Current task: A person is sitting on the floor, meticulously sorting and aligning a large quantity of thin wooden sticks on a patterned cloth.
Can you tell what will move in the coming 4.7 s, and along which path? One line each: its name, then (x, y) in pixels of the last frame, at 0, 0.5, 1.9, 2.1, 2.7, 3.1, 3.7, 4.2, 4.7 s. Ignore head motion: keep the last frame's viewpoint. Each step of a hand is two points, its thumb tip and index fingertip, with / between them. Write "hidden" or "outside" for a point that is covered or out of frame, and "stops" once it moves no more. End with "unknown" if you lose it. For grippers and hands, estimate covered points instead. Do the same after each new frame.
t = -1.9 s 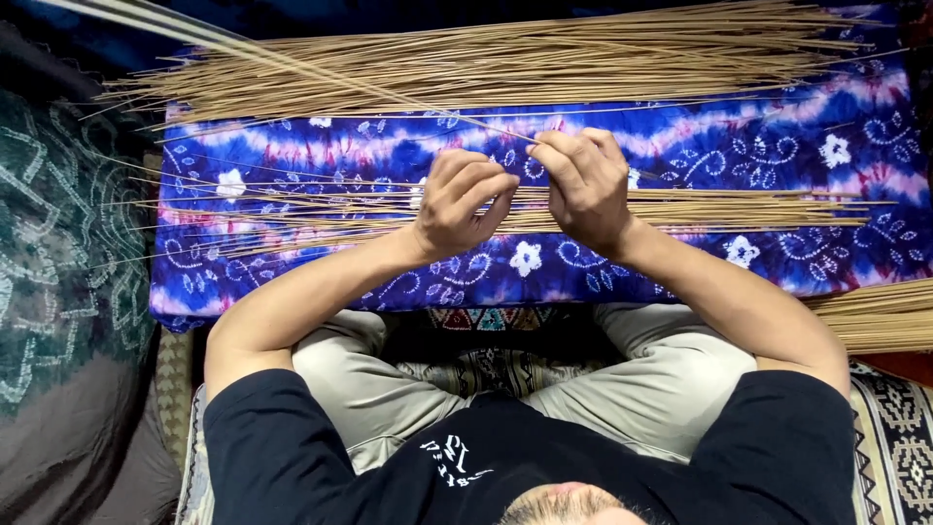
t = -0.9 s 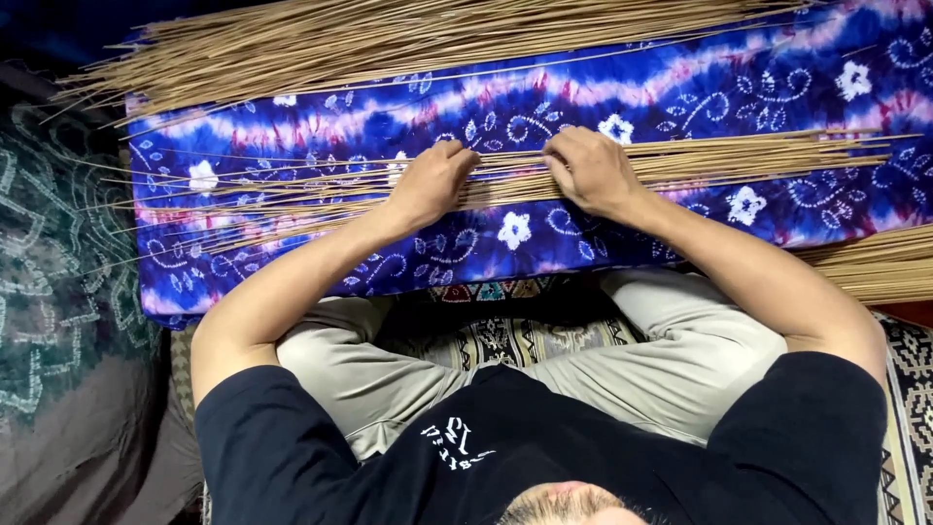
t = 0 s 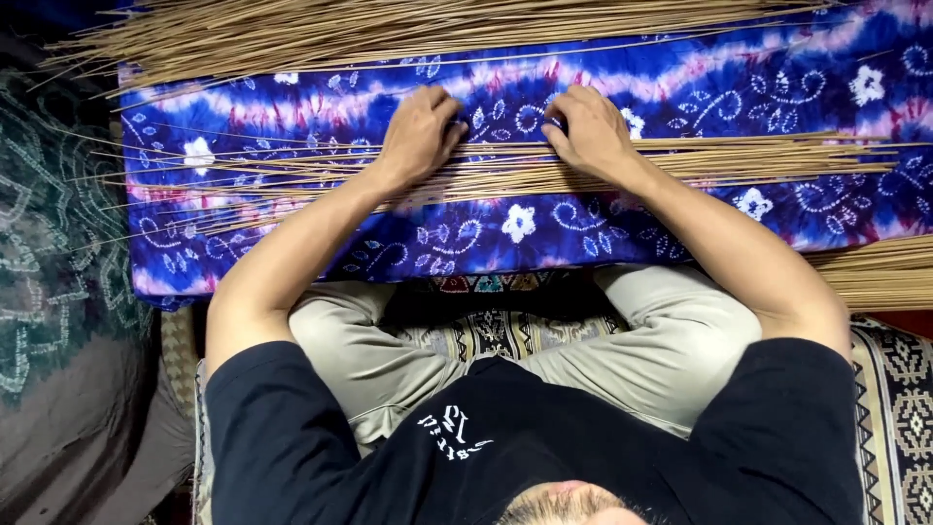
thin wooden stick: (478, 60) (469, 60) (464, 64) (465, 65) (461, 92) (522, 74) (522, 73) (508, 73) (507, 118)
left hand: (462, 124)/(458, 109) (429, 97)/(414, 66) (410, 67)/(410, 55) (394, 81)/(381, 72) (448, 120)/(457, 98) (470, 124)/(483, 107) (508, 150)/(523, 142) (519, 174)/(536, 148) (469, 112)/(458, 74)
right hand: (549, 125)/(555, 121) (527, 90)/(528, 66) (545, 64)/(550, 68) (555, 56)/(547, 45) (543, 77)/(562, 44) (526, 92)/(530, 62) (510, 141)/(490, 106) (524, 133)/(505, 113) (581, 108)/(579, 102)

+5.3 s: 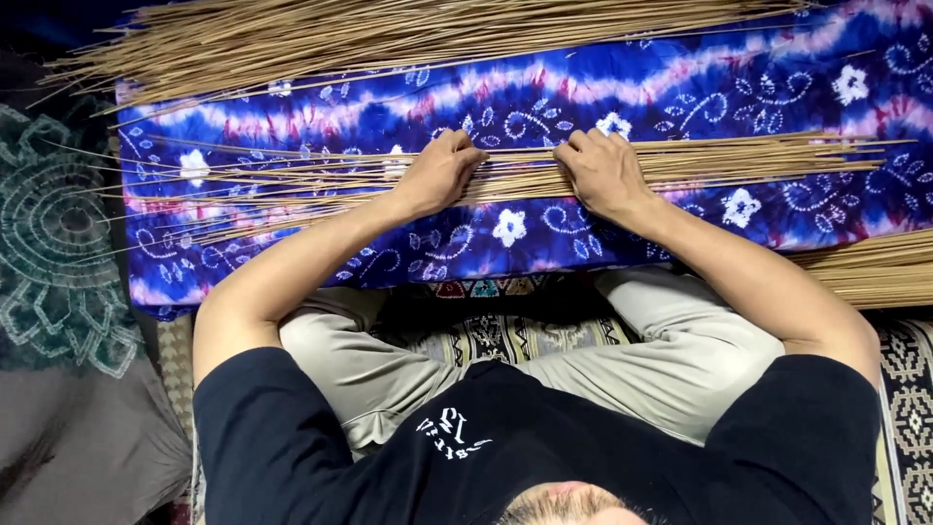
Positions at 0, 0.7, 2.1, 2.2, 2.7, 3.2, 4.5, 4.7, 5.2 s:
thin wooden stick: hidden (449, 65) (463, 101) (466, 100) (454, 66) (420, 57) (498, 108) (490, 131) (505, 161)
left hand: (476, 164)/(480, 163) (420, 108)/(401, 75) (380, 101)/(376, 98) (380, 100)/(377, 97) (366, 109)/(368, 89) (353, 91)/(354, 80) (462, 117)/(467, 107) (433, 120)/(426, 100) (469, 171)/(461, 164)
right hand: (562, 159)/(566, 159) (479, 121)/(481, 83) (510, 94)/(521, 96) (507, 98)/(527, 95) (540, 85)/(529, 63) (532, 20)/(543, 66) (540, 119)/(525, 110) (571, 140)/(556, 131) (561, 158)/(555, 153)

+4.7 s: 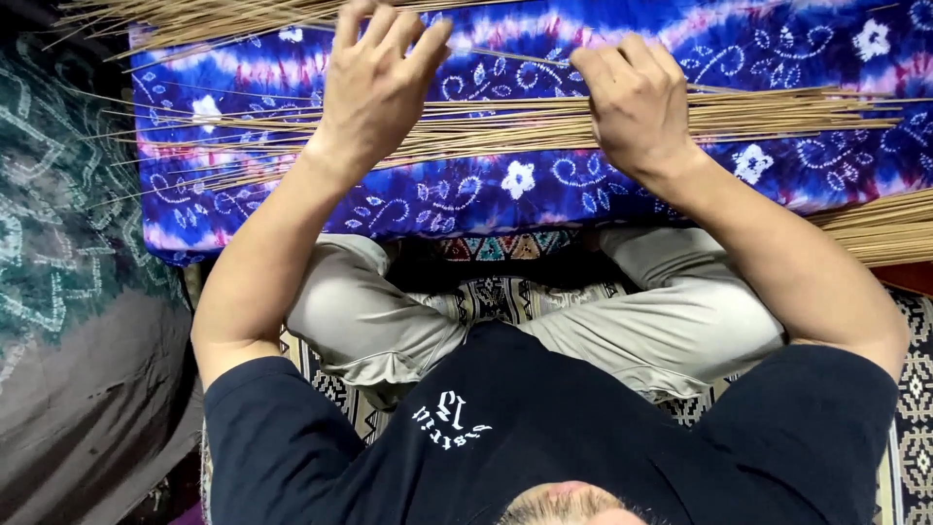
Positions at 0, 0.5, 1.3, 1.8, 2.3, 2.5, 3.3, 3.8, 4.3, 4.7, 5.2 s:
thin wooden stick: (510, 55) (524, 98) hidden hidden hidden hidden hidden hidden hidden hidden hidden
thin wooden stick: hidden hidden hidden (460, 3) (455, 2) outside (464, 36) (466, 5) outside outside outside
left hand: (450, 40)/(444, 18) (486, 110)/(477, 104) (459, 92)/(439, 83) (416, 46)/(398, 8) (421, 43)/(396, 6) (419, 40)/(395, 4) (398, 38)/(394, 28) (378, 19)/(383, 12) (400, 26)/(401, 3) (455, 48)/(467, 28) (508, 70)/(517, 47)
right hand: (597, 67)/(581, 57) (584, 95)/(577, 91) (562, 71)/(571, 60) (517, 20)/outside (508, 17)/outside (510, 15)/outside (521, 17)/(521, 22) outside/(545, 2) outside (485, 34)/outside (494, 37)/outside

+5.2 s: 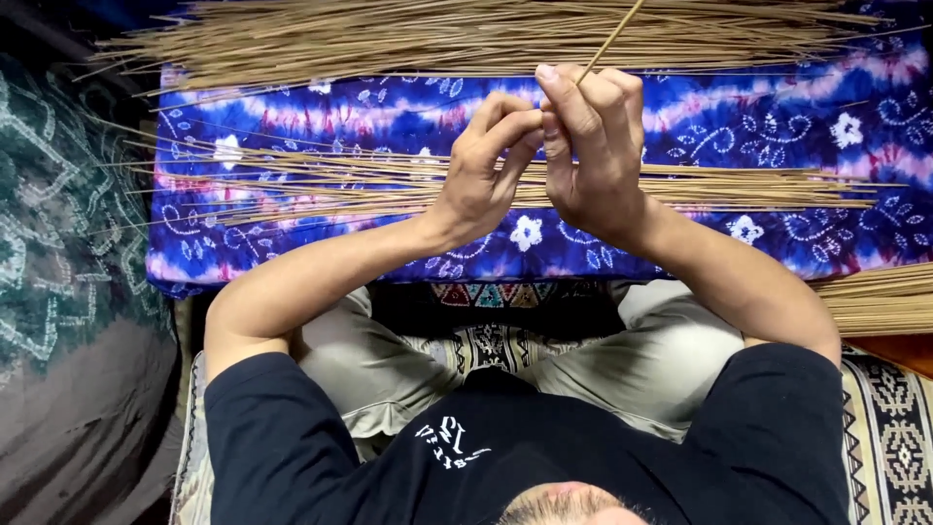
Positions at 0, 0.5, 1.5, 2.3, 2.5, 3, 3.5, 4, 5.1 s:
thin wooden stick: (580, 79) (529, 77) (514, 151) hidden hidden hidden hidden hidden hidden
thin wooden stick: hidden hidden hidden (475, 77) (478, 77) (487, 94) (483, 71) (493, 83) (549, 101)
left hand: (543, 137)/(555, 120) (532, 158)/(539, 144) (477, 159)/(473, 155) (448, 114)/(427, 73) (449, 114)/(427, 76) (444, 101)/(430, 82) (418, 75)/(409, 71) (412, 110)/(406, 105) (493, 149)/(523, 123)
right hand: (539, 111)/(542, 73) (555, 89)/(545, 77) (552, 166)/(556, 159) (508, 100)/(517, 75) (519, 91)/(522, 76) (544, 89)/(540, 93) (575, 57)/(556, 41) (535, 72)/(542, 42) (499, 150)/(510, 96)

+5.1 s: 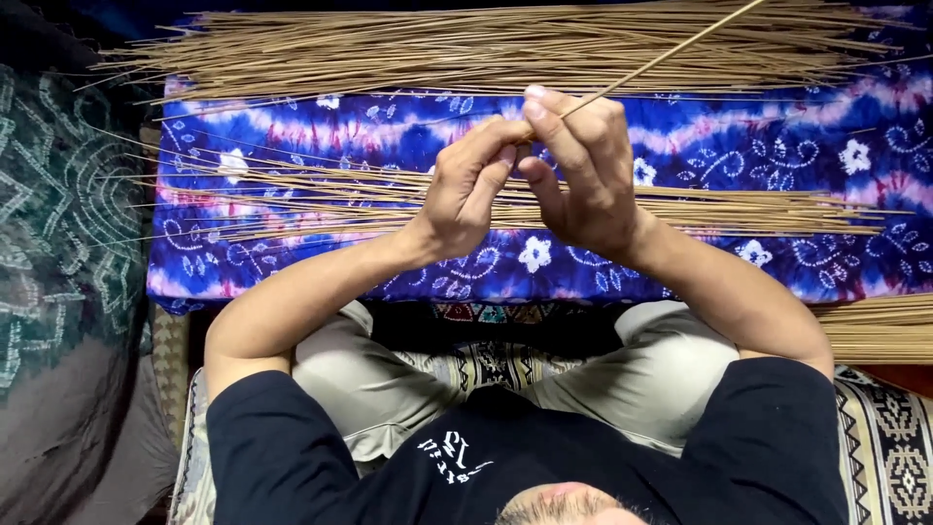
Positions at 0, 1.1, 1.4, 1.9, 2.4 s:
thin wooden stick: (566, 114) (548, 126) (568, 94) (541, 126) (551, 145)
left hand: (507, 159)/(538, 134) (550, 190)/(553, 186) (536, 152)/(550, 147) (471, 120)/(509, 114) (483, 144)/(478, 132)
right hand: (515, 161)/(528, 109) (556, 142)/(553, 122) (612, 121)/(609, 116) (642, 157)/(641, 152) (657, 161)/(647, 155)

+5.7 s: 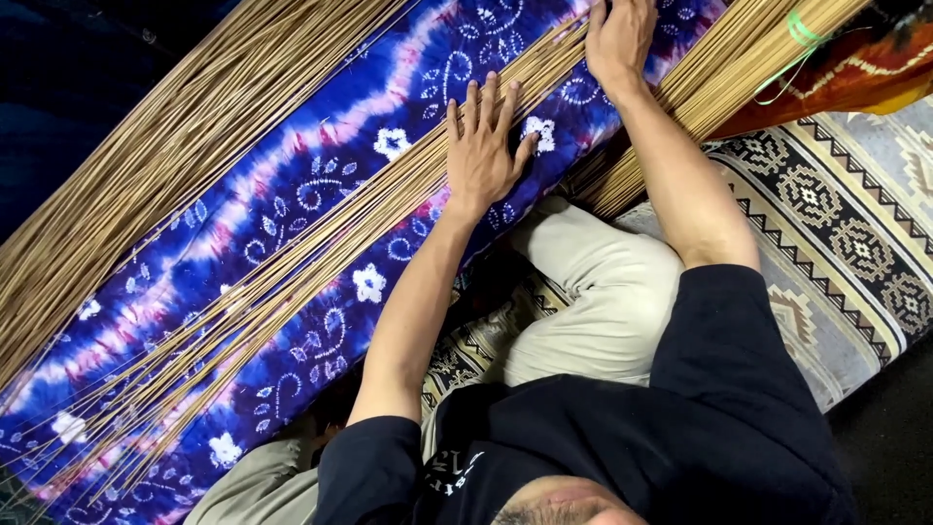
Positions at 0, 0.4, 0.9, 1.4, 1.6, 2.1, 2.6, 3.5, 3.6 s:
right hand: (601, 5)/outside (605, 7)/outside (600, 17)/(596, 16) (595, 25)/(586, 18) (592, 27)/(581, 22) (583, 32)/(576, 19) (578, 35)/(570, 28) stops

